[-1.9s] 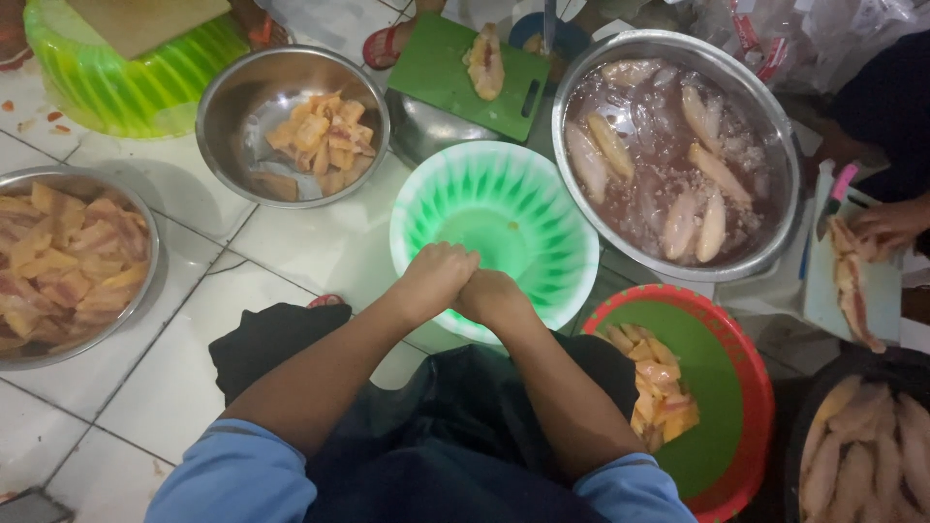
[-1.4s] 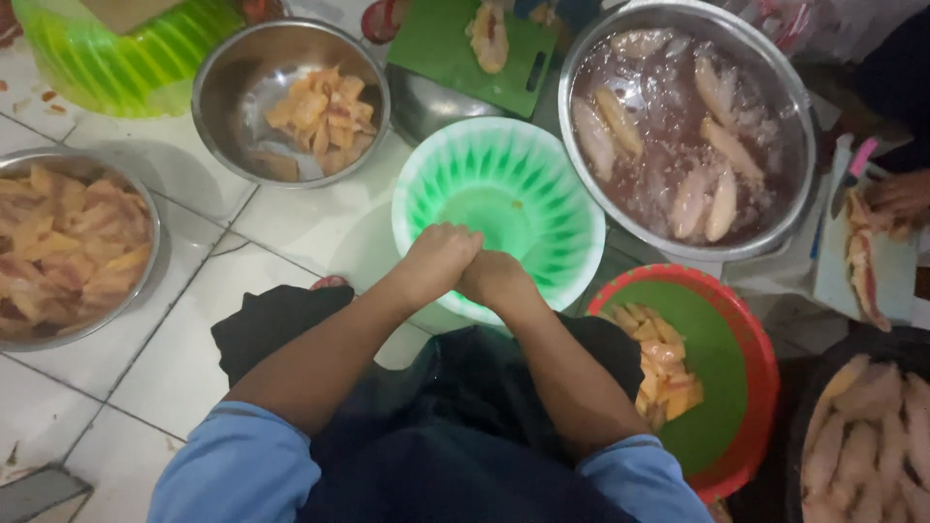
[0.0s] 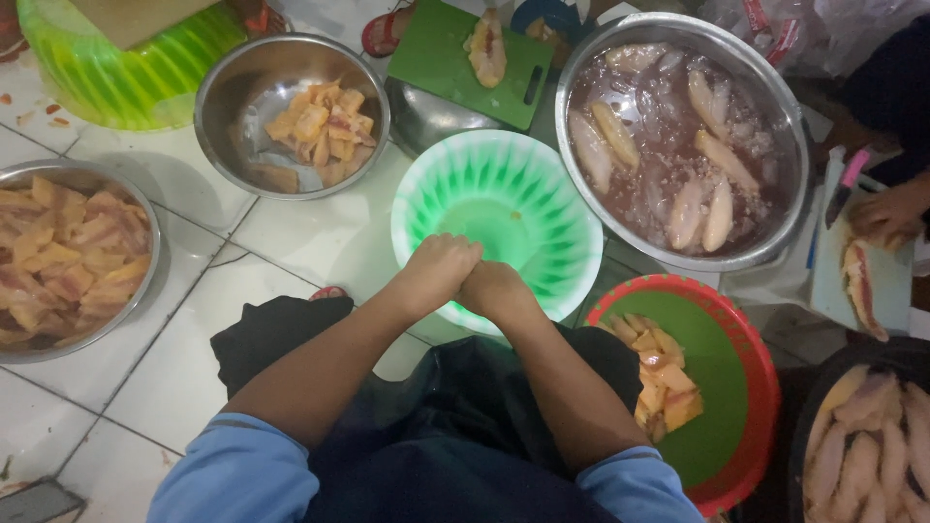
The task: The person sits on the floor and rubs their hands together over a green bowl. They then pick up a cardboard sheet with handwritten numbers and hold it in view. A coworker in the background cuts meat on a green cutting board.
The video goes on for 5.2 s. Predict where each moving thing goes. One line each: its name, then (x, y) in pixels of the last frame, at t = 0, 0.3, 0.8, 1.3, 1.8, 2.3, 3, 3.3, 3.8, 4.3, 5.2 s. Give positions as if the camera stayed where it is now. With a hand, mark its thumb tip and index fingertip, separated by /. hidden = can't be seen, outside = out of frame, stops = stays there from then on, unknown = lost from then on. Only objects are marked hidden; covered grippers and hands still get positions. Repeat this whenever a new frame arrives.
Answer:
left hand: (459, 264)/(467, 263) (458, 264)/(467, 263) (459, 265)/(469, 260) (458, 265)/(469, 261) (458, 266)/(466, 256) (444, 252)/(442, 256) (451, 261)/(449, 264) (448, 268)/(447, 270) (445, 277)/(442, 279) stops

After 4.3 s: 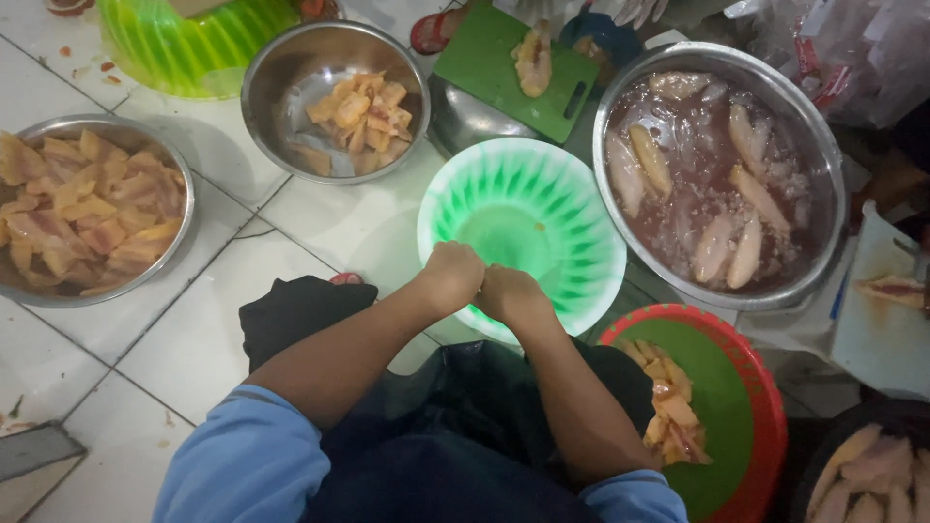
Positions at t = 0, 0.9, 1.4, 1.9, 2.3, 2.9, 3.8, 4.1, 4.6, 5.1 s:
left hand: (465, 282)/(462, 283) (467, 283)/(464, 284) (468, 175)/(477, 150) (437, 158)/(459, 153) (444, 164)/(464, 158) (451, 169)/(469, 159) stops
right hand: (475, 295)/(485, 293) (476, 296)/(485, 292) (488, 265)/(487, 241) (442, 282)/(457, 219) (446, 279)/(459, 215) stops

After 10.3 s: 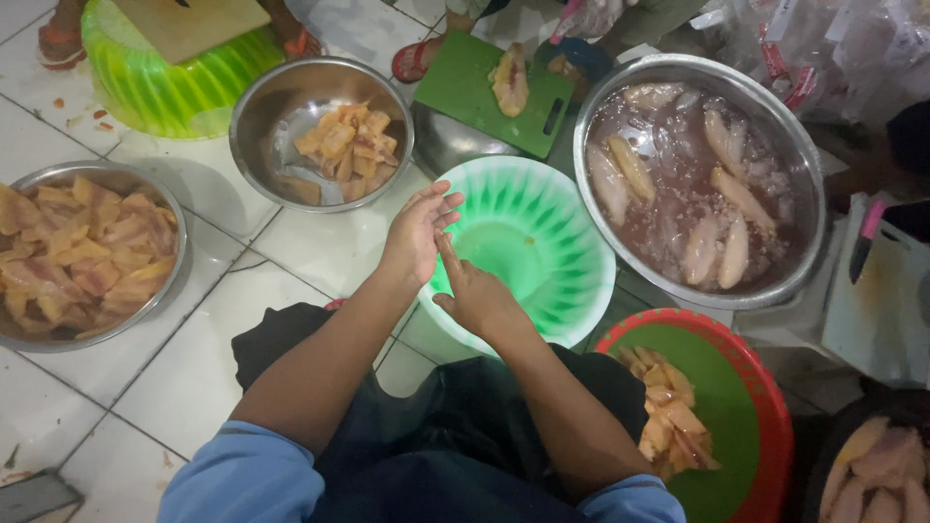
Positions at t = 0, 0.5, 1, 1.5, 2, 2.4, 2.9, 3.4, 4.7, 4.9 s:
left hand: (437, 198)/(444, 184) (445, 192)/(451, 180) (445, 184)/(457, 181) (455, 190)/(460, 179) (473, 195)/(480, 185) (470, 197)/(478, 186) stops
right hand: (435, 302)/(442, 236) (434, 302)/(446, 241) (435, 302)/(447, 236) (434, 305)/(452, 243) (446, 304)/(466, 242) (444, 305)/(464, 243) stops

